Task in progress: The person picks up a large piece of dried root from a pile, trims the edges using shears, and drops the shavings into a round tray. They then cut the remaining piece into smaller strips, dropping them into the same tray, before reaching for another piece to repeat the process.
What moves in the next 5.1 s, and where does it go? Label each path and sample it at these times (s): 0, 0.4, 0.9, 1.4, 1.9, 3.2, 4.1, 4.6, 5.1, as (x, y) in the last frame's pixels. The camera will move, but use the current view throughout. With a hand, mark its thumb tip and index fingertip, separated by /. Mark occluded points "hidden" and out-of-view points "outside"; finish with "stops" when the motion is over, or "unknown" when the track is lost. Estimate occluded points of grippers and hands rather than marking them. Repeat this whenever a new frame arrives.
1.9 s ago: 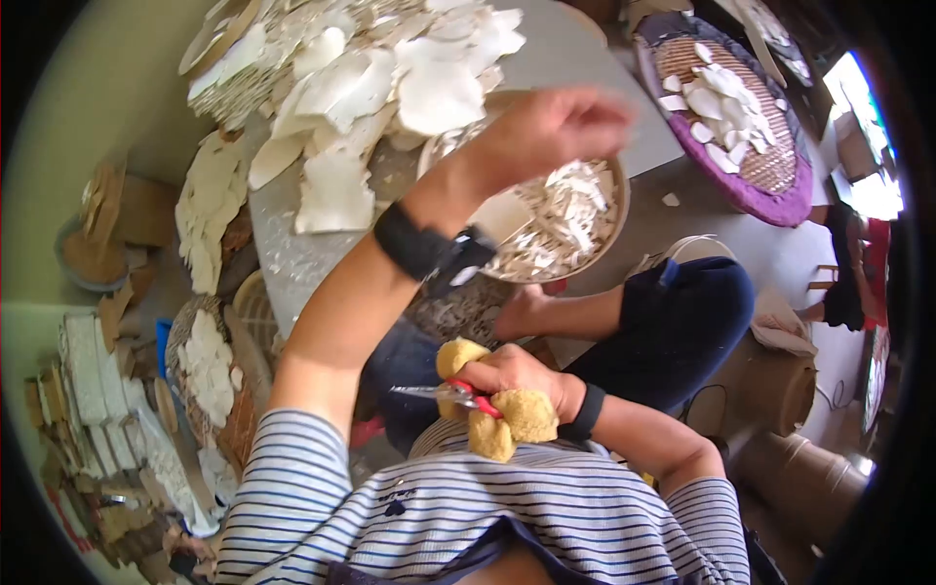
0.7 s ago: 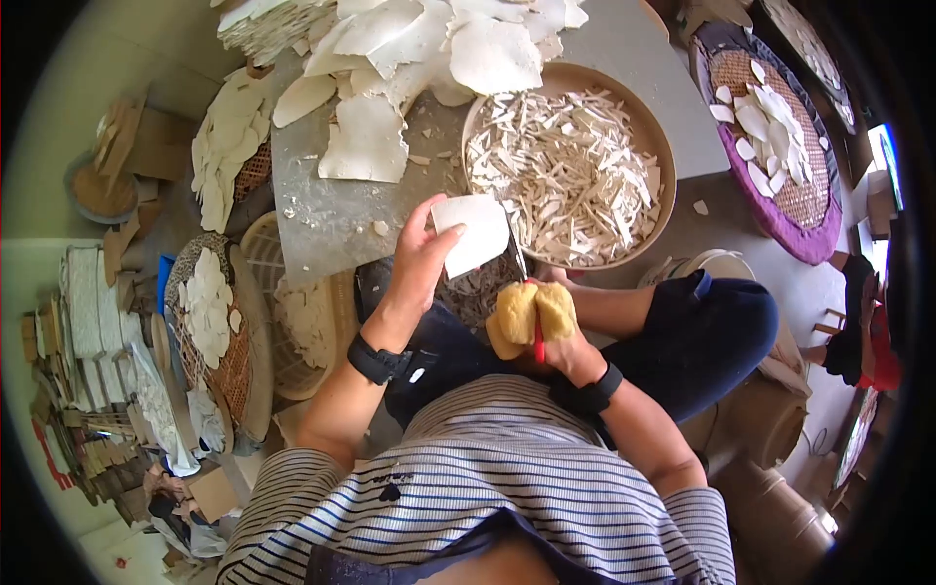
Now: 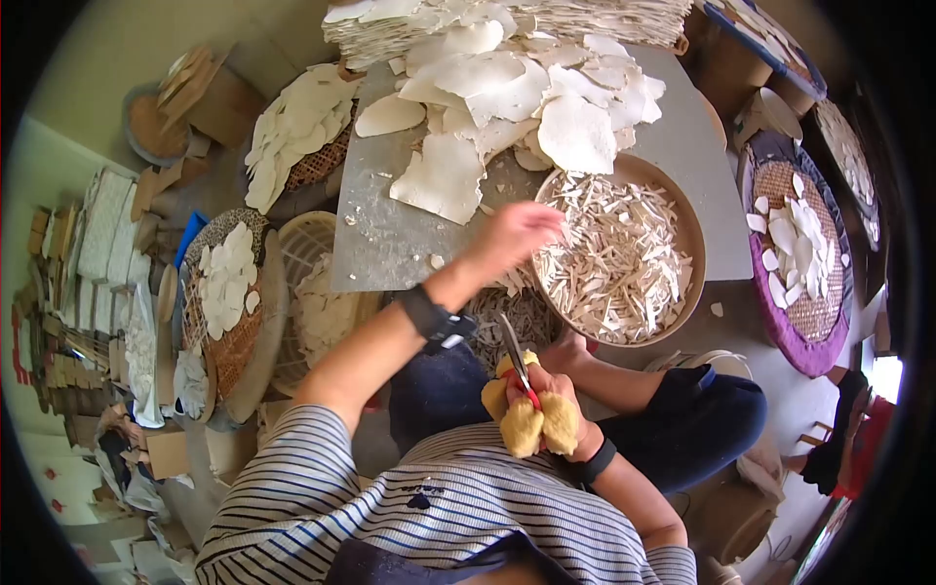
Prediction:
red shears with yellow padded handles: (528, 389) (500, 382) (547, 347) (560, 342) (553, 355) (545, 357) (543, 347) stops
large jagged white root slice: (440, 178) (449, 176) (470, 241) (505, 276) (506, 259) (494, 274) (489, 287) (486, 281) (481, 286)
left hand: (556, 235)/(562, 221) (433, 196)/(395, 159) (448, 271)/(431, 236) (490, 312)/(449, 265) (485, 279)/(468, 231) (465, 288)/(458, 240) (509, 311)/(506, 291) (501, 310)/(499, 283) (484, 312)/(489, 287)
right hand: (507, 396)/(510, 390) (499, 399)/(500, 380) (520, 369)/(522, 341) (556, 340)/(531, 334) (531, 369)/(526, 359) (533, 365)/(527, 350) (531, 355)/(521, 343) stops

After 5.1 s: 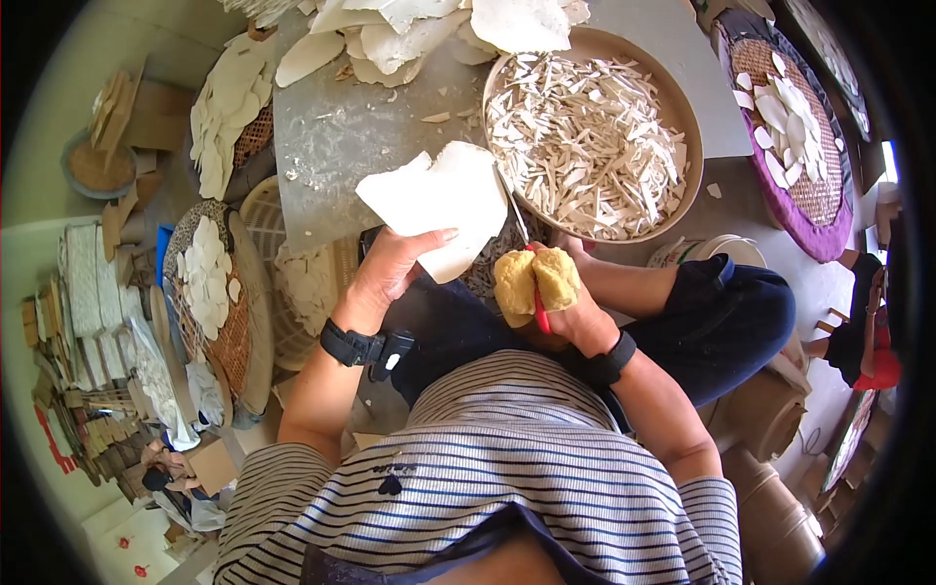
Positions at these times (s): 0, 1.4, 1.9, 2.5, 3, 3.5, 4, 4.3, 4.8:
large jagged white root slice: (442, 205) (455, 204) (444, 197) (437, 189) (406, 174) (419, 181) (436, 172) (455, 201) (485, 178)
left hand: (449, 235)/(450, 204) (441, 249)/(431, 215) (413, 231)/(406, 190) (405, 209)/(393, 160) (359, 182)/(369, 171) (378, 195)/(395, 195) (397, 191)/(385, 157) (414, 204)/(409, 164) (446, 208)/(424, 165)
right hand: (522, 269)/(510, 260) (520, 272)/(508, 266) (518, 298)/(521, 278) (522, 303)/(524, 291) (524, 312)/(526, 280) (516, 336)/(499, 282) (511, 302)/(509, 281) (518, 304)/(519, 284) (515, 306)/(517, 284)

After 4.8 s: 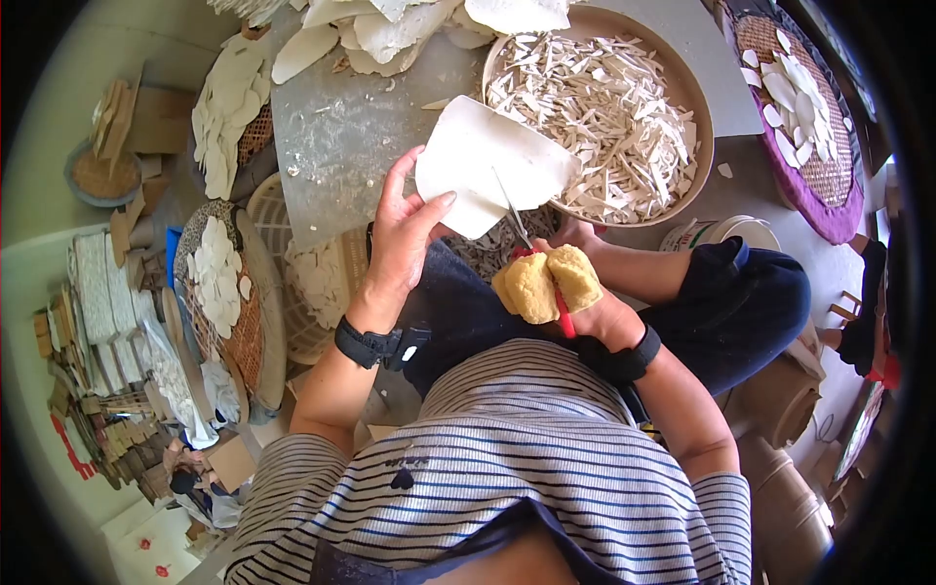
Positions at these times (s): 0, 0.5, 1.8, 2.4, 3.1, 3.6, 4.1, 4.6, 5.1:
red shears with yellow padded handles: (534, 259) (539, 263) (554, 251) (560, 241) (533, 339) (554, 298) (565, 236) (552, 242) (566, 251)
large jagged white root slice: (487, 164) (492, 166) (550, 139) (554, 130) (577, 125) (495, 78) (512, 167) (498, 170) (513, 180)
small oval white root cutting: hidden hidden (499, 159) (497, 181) hidden hidden hidden hidden hidden
left hand: (448, 197)/(424, 153) (450, 196)/(427, 151) (508, 184)/(521, 194) (486, 184)/(483, 152) (586, 199)/(571, 118) (439, 83)/(459, 92) (488, 213)/(470, 174) (466, 208)/(453, 164) (481, 202)/(480, 158)
right hand: (524, 295)/(525, 273) (522, 296)/(524, 276) (531, 286)/(523, 257) (567, 225)/(552, 224) (530, 345)/(531, 330) (545, 301)/(534, 285) (553, 256)/(533, 237) (527, 279)/(525, 245) (583, 267)/(551, 247)

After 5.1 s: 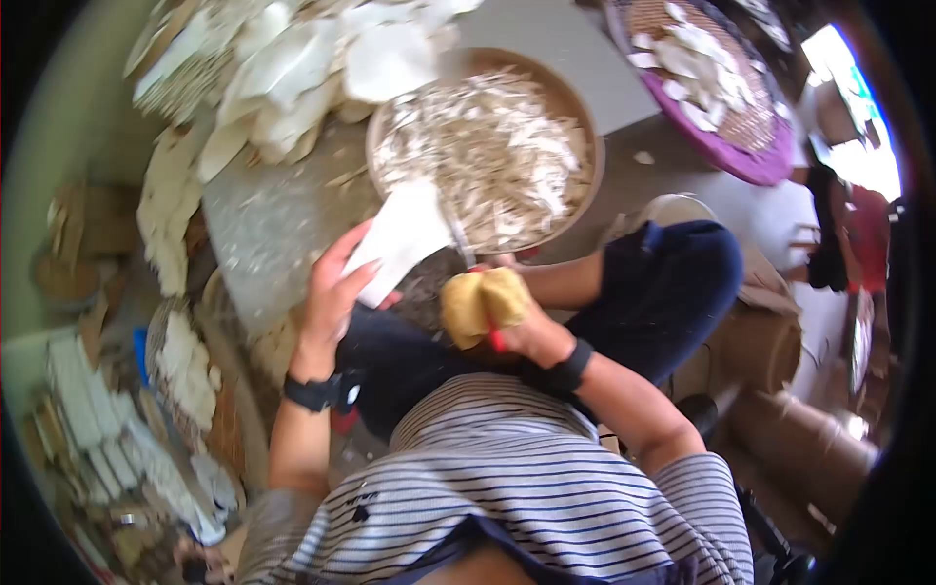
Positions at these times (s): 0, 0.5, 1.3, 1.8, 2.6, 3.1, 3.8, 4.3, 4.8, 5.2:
red shears with yellow padded handles: (477, 285) (463, 291) (463, 322) (467, 318) (438, 315) (461, 275) (478, 277) stops
large jagged white root slice: (399, 238) (372, 272) (401, 223) hidden hidden hidden hidden hidden hidden hidden
broad oval white root slice: (390, 63) (390, 63) (390, 63) (389, 59) (298, 194) (357, 243) (383, 233) (388, 239) (389, 246) (380, 229)
left hand: (378, 264)/(374, 224) (352, 291)/(358, 253) (362, 221)/(395, 195) (362, 95)/(376, 65) (291, 228)/(292, 212) (336, 287)/(317, 238) (370, 270)/(327, 230) (376, 277)/(338, 228) (369, 282)/(339, 221) (347, 255)/(318, 231)
right hand: (495, 296)/(463, 285) (449, 335)/(439, 300) (457, 353)/(454, 339) (465, 346)/(463, 335) (436, 351)/(434, 331) (453, 254)/(430, 263) (468, 303)/(459, 295) (465, 312)/(455, 302) (466, 301)/(454, 286) (481, 276)/(464, 275)

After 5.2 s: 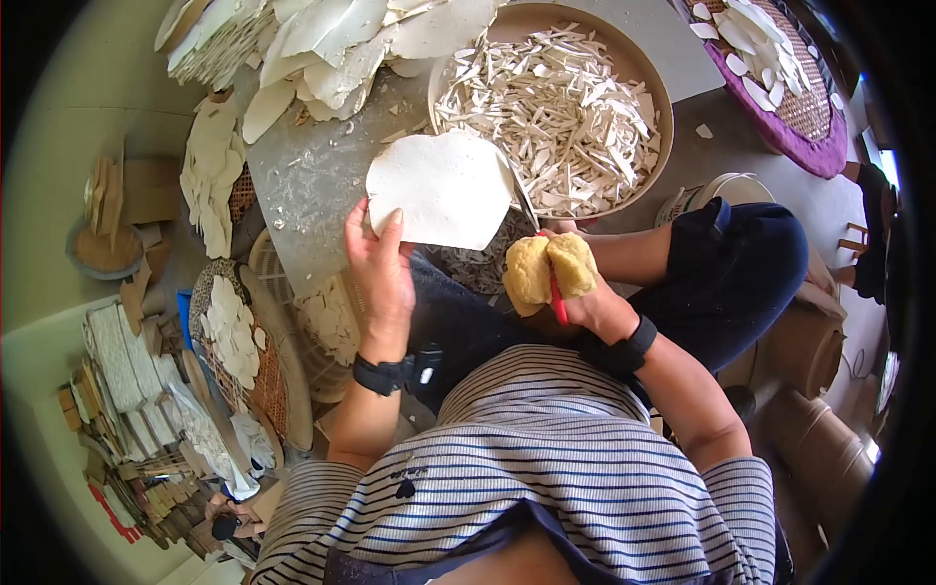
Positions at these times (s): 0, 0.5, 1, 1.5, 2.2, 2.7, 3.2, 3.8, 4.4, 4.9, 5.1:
red shears with yellow padded handles: (544, 246) (544, 245) (517, 256) (508, 260) (486, 273) (490, 276) (498, 250) stops
broad oval white root slice: (440, 189) (448, 203) (417, 204) (400, 218) (349, 215) (369, 219) (384, 218) (410, 228) (411, 239) stops
left hand: (405, 215)/(372, 190) (424, 220)/(386, 188) (408, 215)/(357, 187) (390, 226)/(348, 189) (357, 234)/(353, 225) (369, 235)/(371, 229) (374, 255)/(354, 226) (394, 266)/(362, 228) (402, 268)/(369, 228) (388, 261)/(363, 217) (390, 263)/(365, 216)
right hand: (547, 242)/(530, 241) (527, 276)/(521, 253) (505, 280)/(496, 267) (498, 299)/(488, 273) (477, 322)/(456, 275) (480, 322)/(464, 276) (486, 287)/(474, 268) (489, 283)/(479, 266) (489, 291)/(480, 273) (491, 276)/(485, 259) (492, 276)/(479, 261)

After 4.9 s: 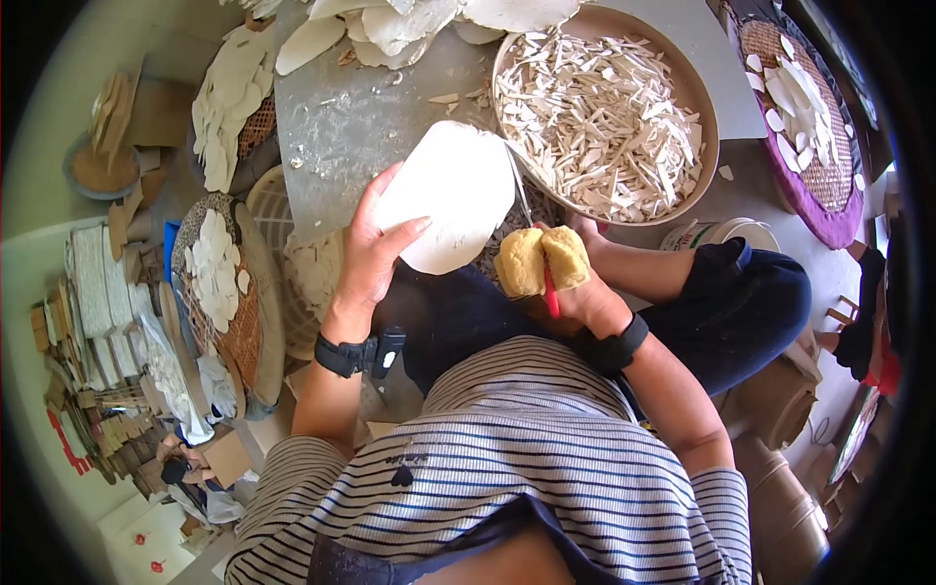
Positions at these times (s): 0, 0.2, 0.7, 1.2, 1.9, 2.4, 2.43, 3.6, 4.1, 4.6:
red shears with yellow padded handles: (537, 241) (539, 238) (533, 246) (534, 251) (540, 252) (539, 253) (539, 255) (543, 274) (558, 233) (552, 235)
broad oval white root slice: (446, 197) (451, 204) (435, 194) (442, 204) (444, 208) (437, 205) (435, 206) outside outside hidden
half-round white root slice: (521, 10) (521, 10) (521, 10) (521, 10) (521, 10) (521, 10) (521, 10) outside (451, 147) (452, 175)
left hand: (425, 221)/(404, 170) (427, 224)/(407, 169) (409, 210)/(380, 164) (416, 213)/(396, 167) (419, 208)/(405, 157) (408, 205)/(404, 148) (405, 206)/(403, 148) outside (431, 193)/(396, 156) (428, 221)/(389, 184)
right hand: (521, 260)/(517, 242) (525, 260)/(511, 242) (513, 298)/(501, 266) (520, 295)/(510, 270) (518, 292)/(506, 271) (522, 279)/(520, 263) (523, 287)/(519, 262) (534, 298)/(537, 284) (561, 230)/(535, 232) (532, 257)/(525, 234)

